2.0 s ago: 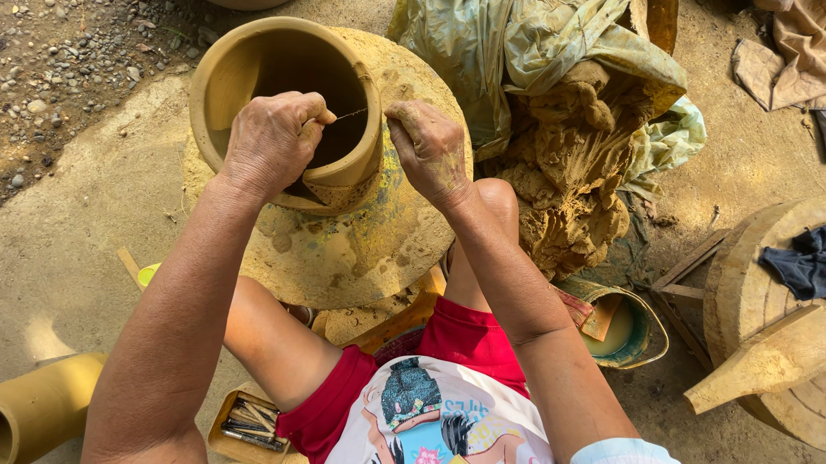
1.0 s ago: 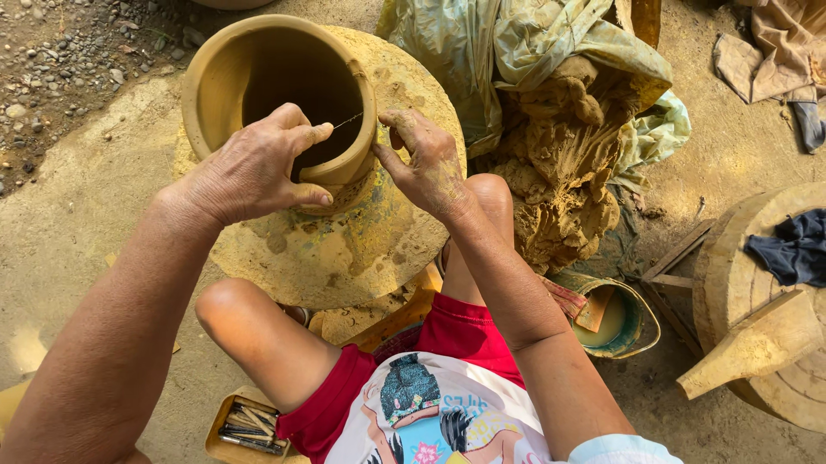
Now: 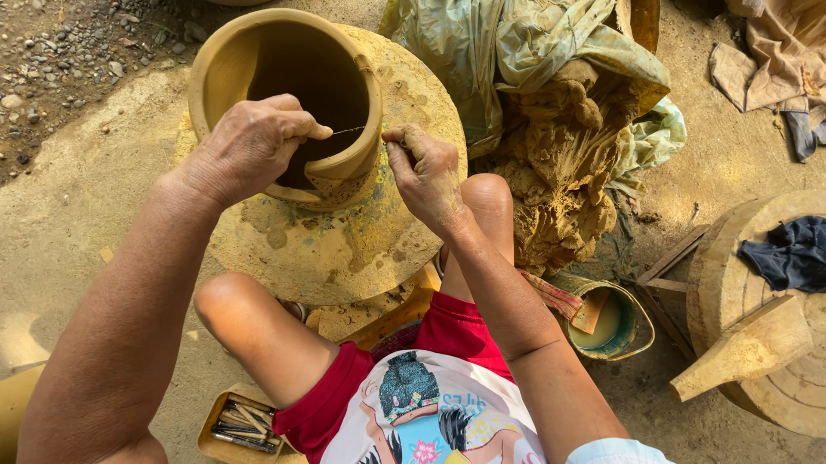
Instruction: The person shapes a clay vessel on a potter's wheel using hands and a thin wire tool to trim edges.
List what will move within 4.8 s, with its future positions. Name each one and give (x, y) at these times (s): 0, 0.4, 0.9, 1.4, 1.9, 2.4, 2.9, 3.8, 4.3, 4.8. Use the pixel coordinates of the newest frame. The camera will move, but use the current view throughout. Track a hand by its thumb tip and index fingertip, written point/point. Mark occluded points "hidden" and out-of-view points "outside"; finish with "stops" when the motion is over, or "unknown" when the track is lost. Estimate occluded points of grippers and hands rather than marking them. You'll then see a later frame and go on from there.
thin cutting wire: (350, 130) (350, 128) (349, 133) (352, 136) (345, 141) (340, 146) (329, 151) hidden hidden hidden
thick curved clay strip: (365, 142) (365, 142) (365, 142) (365, 142) (365, 142) (365, 142) (365, 142) (376, 58) (418, 238) (369, 244)
left hand: (306, 135)/(323, 133) (313, 151)/(323, 132) (330, 172)/(325, 139) (323, 152)/(319, 138) (302, 135)/(318, 136) (296, 135)/(312, 138) (290, 138)/(304, 141) (380, 137)/(398, 107) (405, 308)/(405, 278) (347, 290)/(339, 279)
right hand: (389, 142)/(384, 136) (384, 150)/(383, 137) (385, 152)/(383, 139) (393, 154)/(386, 145) (385, 166)/(379, 157) (379, 177)/(370, 168) (365, 185)/(358, 178) (372, 70)/(393, 22) (426, 243)/(423, 207) (380, 267)/(379, 252)

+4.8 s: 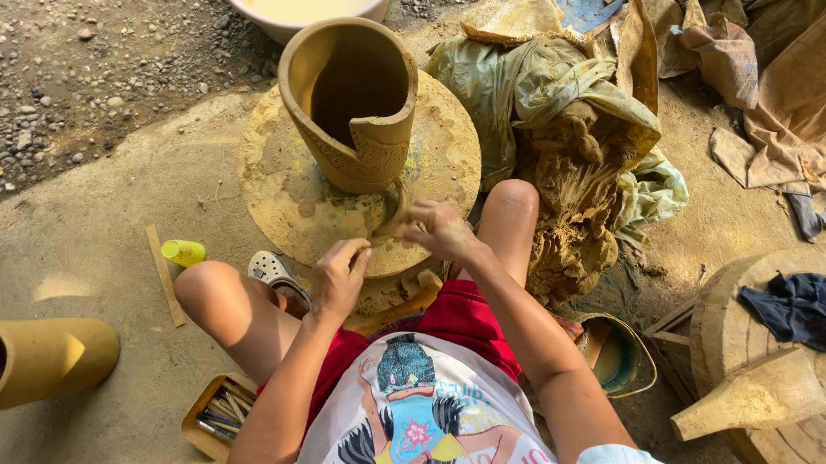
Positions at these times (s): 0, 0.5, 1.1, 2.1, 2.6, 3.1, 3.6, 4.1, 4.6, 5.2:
thin cutting wire: hidden (424, 170) (422, 93) (426, 89) (416, 64) (406, 62) (402, 56) (420, 57) (415, 60) (416, 62)
thick curved clay strip: (394, 213) (402, 195) stops
left hand: (368, 249)/(363, 237) (403, 170)/(406, 158) (412, 78)/(407, 75) (414, 74)/(406, 72) (398, 57)/(392, 59) (390, 60)/(382, 62) (389, 53)/(379, 52) (392, 53)/(394, 60) (385, 61)/(395, 66) (390, 66)/(398, 69)
right hand: (399, 236)/(400, 226) (439, 190)/(449, 172) (432, 101)/(437, 102) (443, 105)/(447, 107) (439, 68)/(435, 67) (431, 72)/(438, 72) (428, 58)/(432, 55) (439, 57)/(436, 54) stops

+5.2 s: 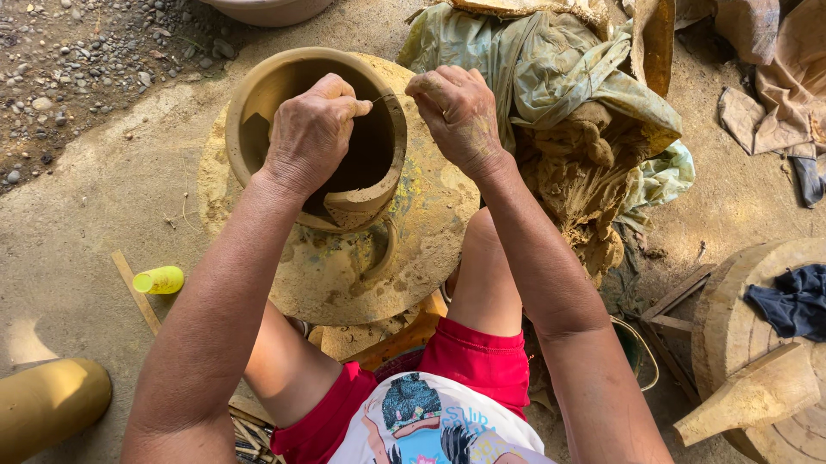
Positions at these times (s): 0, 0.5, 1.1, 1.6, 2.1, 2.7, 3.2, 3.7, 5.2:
thin cutting wire: (388, 98) (389, 102) (392, 116) (391, 125) (389, 144) (386, 156) (385, 162) (383, 170) (359, 185)
left hand: (355, 106)/(366, 107) (360, 113)/(368, 115) (360, 124)/(372, 126) (360, 132)/(369, 135) (355, 146)/(367, 148) (349, 156)/(362, 159) (350, 159)/(360, 161) (345, 164)/(357, 166) (325, 158)/(337, 170)
right hand: (414, 93)/(414, 93) (418, 109)/(414, 103) (419, 125)/(415, 117) (418, 135)/(414, 129) (417, 150)/(413, 143) (414, 171)/(415, 167) (413, 180)/(411, 178) (410, 187)/(407, 185) (381, 220)/(378, 213)

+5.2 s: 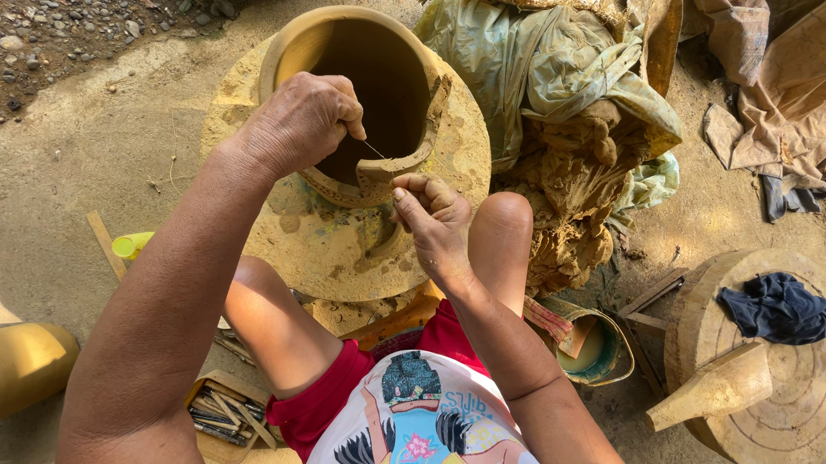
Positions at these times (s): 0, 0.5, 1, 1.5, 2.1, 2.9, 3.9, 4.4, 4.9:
thin cutting wire: (378, 153) (375, 156) (373, 156) (369, 161) (378, 185) (371, 190) (376, 191) (400, 163) hidden
thin curved clay strip: (405, 161) (405, 161) (405, 161) (405, 161) (401, 171) (401, 177) (387, 161) (390, 147) (390, 119)
left hand: (344, 122)/(355, 136) (341, 123)/(354, 135) (340, 125)/(353, 137) (337, 130)/(351, 141) (367, 179)/(376, 158) (370, 183)/(369, 168) (372, 173)/(373, 163) (387, 150)/(378, 143) (391, 111)/(351, 119)
right hand: (399, 192)/(395, 184) (388, 195)/(385, 185) (383, 199)/(381, 187) (381, 202)/(377, 190) (382, 221)/(384, 194) (368, 230)/(373, 194) (376, 244)/(382, 204) (413, 169)/(410, 149) (460, 170)/(450, 146)

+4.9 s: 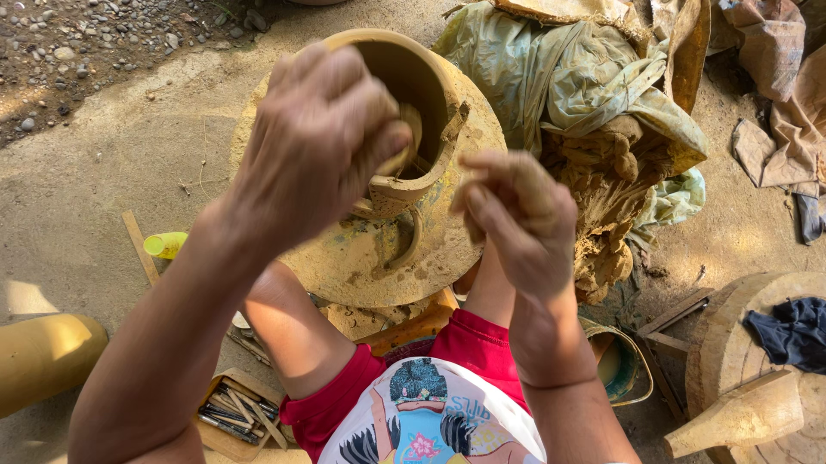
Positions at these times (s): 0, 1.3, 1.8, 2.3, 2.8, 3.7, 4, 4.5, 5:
tall clay vessel: (381, 122) (371, 132) (367, 138) (366, 129) (376, 128) stops
thin curved clay strip: (407, 137) hidden (288, 227) stops
left hand: (408, 130)/(370, 136) (276, 235)/(276, 236) (197, 221)/(195, 218) (285, 284)/(271, 292) (332, 310)/(320, 306) (330, 315)/(318, 310) (327, 316)/(316, 312) (333, 313)/(321, 309) (354, 330)/(351, 313)
right hand: (473, 188)/(464, 164) (413, 166)/(392, 144) (418, 155)/(424, 168) (394, 265)/(395, 263) (383, 187)/(389, 170) (385, 172)/(384, 175) (387, 174)/(381, 176) (380, 167)/(381, 166) (365, 313)/(326, 285)

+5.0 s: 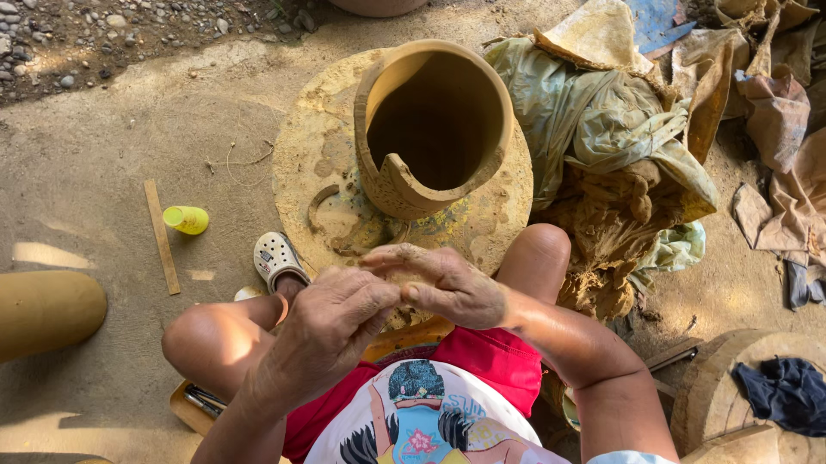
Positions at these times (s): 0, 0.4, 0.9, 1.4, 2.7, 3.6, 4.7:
thin cutting wire: hidden (401, 243) (403, 168) (398, 171) (396, 172) (400, 178) (403, 305)
left hand: (393, 307)/(392, 291) (387, 250)/(383, 244) (383, 185)/(380, 178) (383, 188)/(382, 177) (383, 187)/(382, 175) (389, 194)/(388, 185) (381, 298)/(377, 292)
right hand: (402, 294)/(370, 262) (558, 198)/(550, 207) (422, 161)/(426, 159) (407, 161)/(411, 161) (405, 161)/(408, 160) (408, 163)/(408, 163) (438, 322)/(425, 310)

